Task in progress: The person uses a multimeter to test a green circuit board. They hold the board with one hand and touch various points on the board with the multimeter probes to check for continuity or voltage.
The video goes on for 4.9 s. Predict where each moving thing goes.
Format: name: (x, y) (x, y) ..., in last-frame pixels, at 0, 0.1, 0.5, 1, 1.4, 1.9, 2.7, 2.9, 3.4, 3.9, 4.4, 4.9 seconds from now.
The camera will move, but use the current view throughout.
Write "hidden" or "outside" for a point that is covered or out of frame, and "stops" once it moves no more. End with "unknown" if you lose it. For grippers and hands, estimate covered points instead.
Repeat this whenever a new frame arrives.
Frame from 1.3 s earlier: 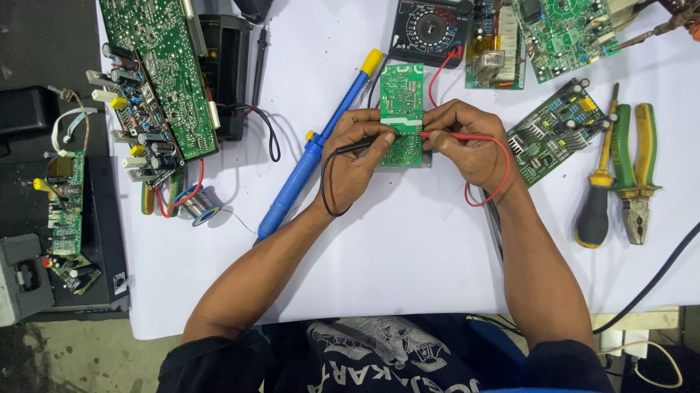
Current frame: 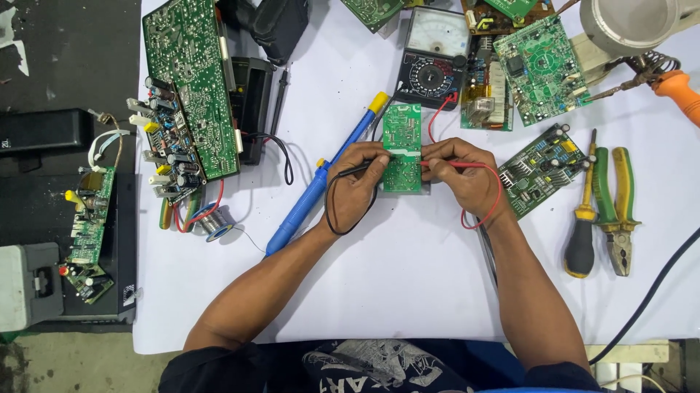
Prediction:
small green circuit board with white stripe: (401, 148) (400, 147) (402, 148) (402, 148) (405, 148) (408, 139) (411, 137) stops

